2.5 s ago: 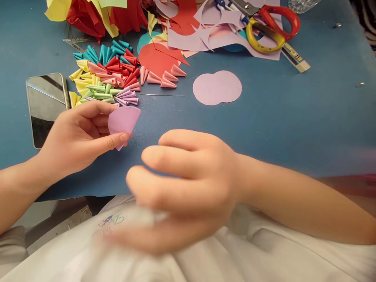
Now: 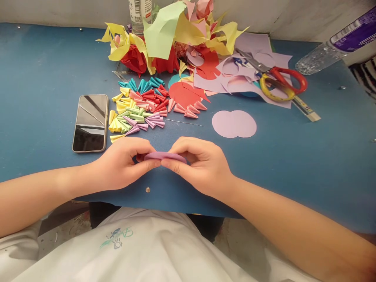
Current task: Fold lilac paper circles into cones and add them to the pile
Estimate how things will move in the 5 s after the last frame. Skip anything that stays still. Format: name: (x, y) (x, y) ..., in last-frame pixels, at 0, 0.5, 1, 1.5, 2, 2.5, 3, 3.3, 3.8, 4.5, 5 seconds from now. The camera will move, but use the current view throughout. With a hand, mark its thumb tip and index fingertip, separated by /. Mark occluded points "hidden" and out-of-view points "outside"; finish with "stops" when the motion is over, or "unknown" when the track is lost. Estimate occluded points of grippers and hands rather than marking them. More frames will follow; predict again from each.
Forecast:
lilac paper cutout: (165, 157) (161, 150) (158, 148) (161, 158) (161, 154) (163, 151) (162, 154) (164, 154) (157, 161) (166, 150) (168, 151)
left hand: (161, 160)/(147, 168) (156, 155)/(144, 164) (156, 140)/(158, 122) (160, 160)/(164, 137) (156, 152)/(167, 140) (158, 152)/(164, 144) (160, 157)/(161, 148) (159, 158)/(161, 153) (144, 155)/(152, 168) (161, 157)/(158, 152) (161, 158)/(168, 147)
right hand: (160, 162)/(167, 163) (170, 155)/(163, 146) (169, 164)/(159, 167) (161, 160)/(168, 137) (166, 152)/(166, 137) (168, 150)/(168, 141) (167, 153)/(169, 144) (168, 153)/(169, 144) (165, 167)/(173, 176) (166, 153)/(176, 146) (171, 152)/(171, 151)

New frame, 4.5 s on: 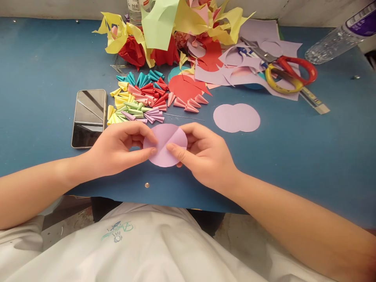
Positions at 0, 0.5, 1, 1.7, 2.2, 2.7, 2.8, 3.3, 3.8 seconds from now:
lilac paper cutout: (165, 145) (167, 146) (157, 152) (167, 154) (166, 154) (162, 141) (161, 142) (148, 146) (157, 147)
left hand: (160, 152)/(156, 148) (159, 154)/(166, 142) (161, 143)/(159, 140) (163, 157)/(162, 150) (162, 160)/(160, 146) (168, 161)/(155, 143) (167, 159)/(152, 143) (167, 166)/(153, 141) (165, 163)/(157, 141)
right hand: (165, 148)/(175, 141) (170, 147)/(170, 147) (163, 170)/(148, 159) (162, 159)/(168, 156) (174, 152)/(167, 160) (162, 152)/(173, 128) (161, 155)/(174, 128) (164, 159)/(175, 137) (156, 168)/(182, 162)

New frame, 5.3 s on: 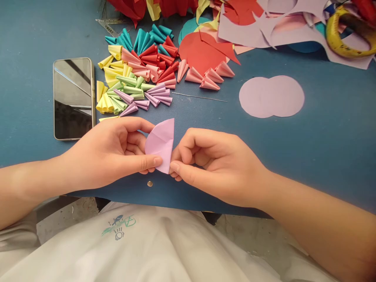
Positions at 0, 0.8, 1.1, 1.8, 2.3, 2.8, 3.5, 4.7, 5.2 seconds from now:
lilac paper cutout: (161, 144) (164, 137) (162, 135) (159, 133) (160, 134) (160, 135) (159, 134) (164, 134) (165, 124)
left hand: (172, 169)/(161, 143) (162, 153)/(162, 129) (160, 147)/(161, 122) (152, 143)/(160, 113) (153, 144)/(157, 142) (152, 143)/(154, 140) (154, 143)/(155, 139) (161, 146)/(167, 118) (154, 134)/(163, 107)
right hand: (167, 173)/(191, 168) (169, 155)/(189, 161) (176, 144)/(176, 151) (168, 147)/(168, 159) (162, 146)/(168, 154) (161, 150)/(166, 111) (159, 149)/(165, 112) (172, 132)/(183, 122) (177, 137)/(180, 118)

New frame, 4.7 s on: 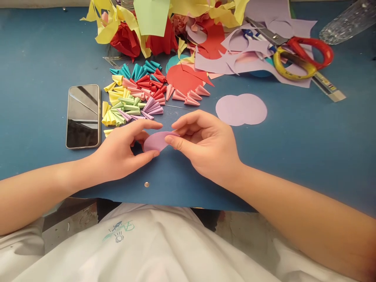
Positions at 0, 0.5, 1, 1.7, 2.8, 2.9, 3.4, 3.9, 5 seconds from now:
lilac paper cutout: (158, 141) (158, 133) (157, 135) (161, 139) (162, 144) (162, 143) (165, 147) (161, 143) (164, 152)
left hand: (157, 151)/(161, 129) (150, 141)/(156, 120) (160, 144)/(156, 121) (163, 157)/(167, 124) (162, 159)/(162, 139) (162, 159)/(164, 128) (159, 162)/(172, 135) (156, 154)/(169, 151) (161, 146)/(163, 144)
right hand: (164, 139)/(172, 131) (168, 143)/(170, 128) (165, 144)/(176, 123) (166, 150)/(166, 144) (160, 152)/(165, 137) (161, 152)/(162, 140) (168, 148)/(168, 153) (173, 147)/(166, 153) (166, 146)/(169, 137)

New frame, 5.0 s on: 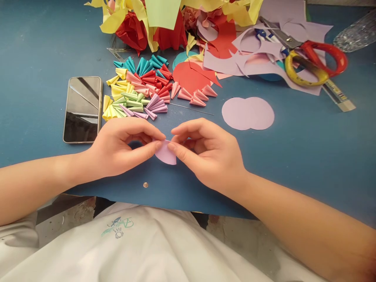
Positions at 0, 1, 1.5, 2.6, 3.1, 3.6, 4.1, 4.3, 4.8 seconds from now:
lilac paper cutout: (166, 152) (161, 150) (164, 148) (160, 154) (162, 153) (162, 153) (163, 150) (164, 151) (158, 151)
left hand: (163, 146)/(166, 144) (155, 144)/(159, 145) (154, 151)/(159, 149) (153, 149)/(152, 152) (151, 146)/(158, 148) (152, 146)/(154, 148) (156, 149)/(161, 146) (157, 147)/(159, 152) (154, 140)/(152, 143)
right hand: (168, 146)/(172, 137) (169, 145)/(161, 146) (171, 148)/(161, 143) (160, 146)/(161, 154) (159, 155)/(160, 152) (160, 153)/(165, 154) (164, 150)/(170, 153) (162, 151)/(170, 152) (168, 145)/(158, 152)

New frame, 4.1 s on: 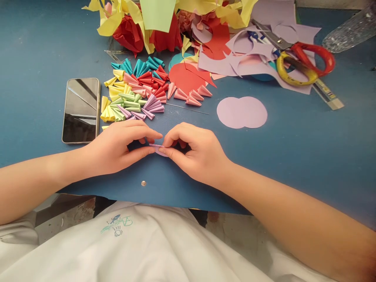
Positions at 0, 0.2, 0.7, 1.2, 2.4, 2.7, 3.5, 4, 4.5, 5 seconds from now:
lilac paper cutout: (160, 149) (161, 150) (156, 151) (155, 152) (156, 137) (159, 136) (156, 143) (157, 145) (158, 142) (157, 156)
left hand: (153, 149)/(158, 146) (154, 147)/(156, 152) (152, 140)/(150, 143) (151, 140)/(149, 143) (156, 144)/(159, 134) (155, 140)/(159, 138) (156, 142)/(157, 141) (148, 140)/(149, 141) (148, 139)/(146, 140) (154, 149)/(152, 140)
right hand: (161, 149)/(167, 152) (160, 150)/(167, 151) (165, 144)/(156, 151) (156, 159)/(155, 147) (166, 142)/(163, 148) (168, 142)/(171, 152) (159, 147)/(162, 143) (156, 150)/(160, 148) (153, 147)/(161, 132) (161, 144)/(162, 146)

